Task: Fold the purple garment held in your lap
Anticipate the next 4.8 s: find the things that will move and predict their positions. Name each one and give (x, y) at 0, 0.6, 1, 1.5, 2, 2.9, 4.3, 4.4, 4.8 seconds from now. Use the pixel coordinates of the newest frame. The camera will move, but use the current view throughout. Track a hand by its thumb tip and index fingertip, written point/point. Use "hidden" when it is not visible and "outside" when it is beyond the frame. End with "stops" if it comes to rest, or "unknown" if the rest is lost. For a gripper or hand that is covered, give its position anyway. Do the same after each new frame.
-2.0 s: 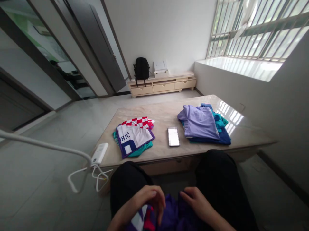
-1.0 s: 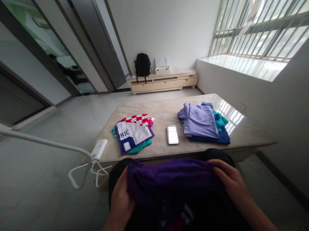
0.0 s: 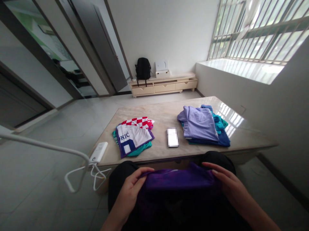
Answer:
purple garment: (176, 184) (178, 192) (183, 204) (174, 193) (184, 183) (186, 154) (194, 154) stops
left hand: (148, 174)/(153, 171) (152, 194)/(156, 177) (157, 199)/(161, 189) (146, 199)/(149, 182) (158, 187)/(164, 174) (141, 163)/(146, 161) (147, 162)/(149, 158) (147, 162)/(151, 159) (144, 156)/(145, 158)
right hand: (211, 170)/(202, 164) (207, 176)/(199, 165) (204, 185)/(195, 171) (201, 170)/(194, 158) (211, 161)/(211, 159) (226, 125)/(228, 122) (260, 142)/(259, 145) (246, 127)/(249, 128) (244, 127)/(249, 126)

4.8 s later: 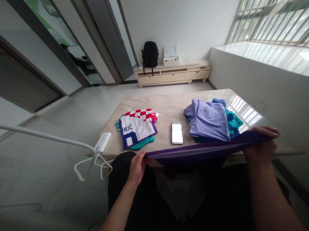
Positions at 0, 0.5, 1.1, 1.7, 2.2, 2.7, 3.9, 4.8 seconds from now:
purple garment: (200, 155) (220, 154) (175, 164) (178, 162) (201, 157) (203, 157) (187, 160) (172, 169)
left hand: (145, 152)/(147, 154) (155, 156)/(156, 159) (173, 163)/(171, 157) (166, 163)/(172, 159) (166, 169)/(171, 168) (164, 164)/(167, 159) (161, 158)/(159, 154) (167, 161)/(164, 151)
right hand: (269, 131)/(276, 130) (268, 127)/(268, 142) (166, 159)/(163, 162) (188, 140)/(188, 141) (249, 124)/(250, 127) (253, 125)/(260, 125) (215, 141)/(216, 141) (168, 161)/(169, 160)

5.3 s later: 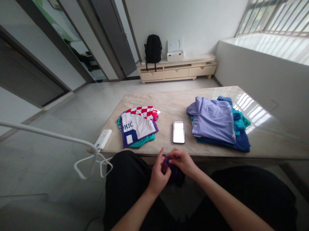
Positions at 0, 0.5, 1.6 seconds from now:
purple garment: (174, 173) (174, 173) (179, 164)
left hand: (169, 167)/(162, 148) (168, 165)/(169, 154) (163, 165)/(166, 165)
right hand: (169, 162)/(165, 157) (171, 159)/(169, 159) (181, 148)/(182, 148)

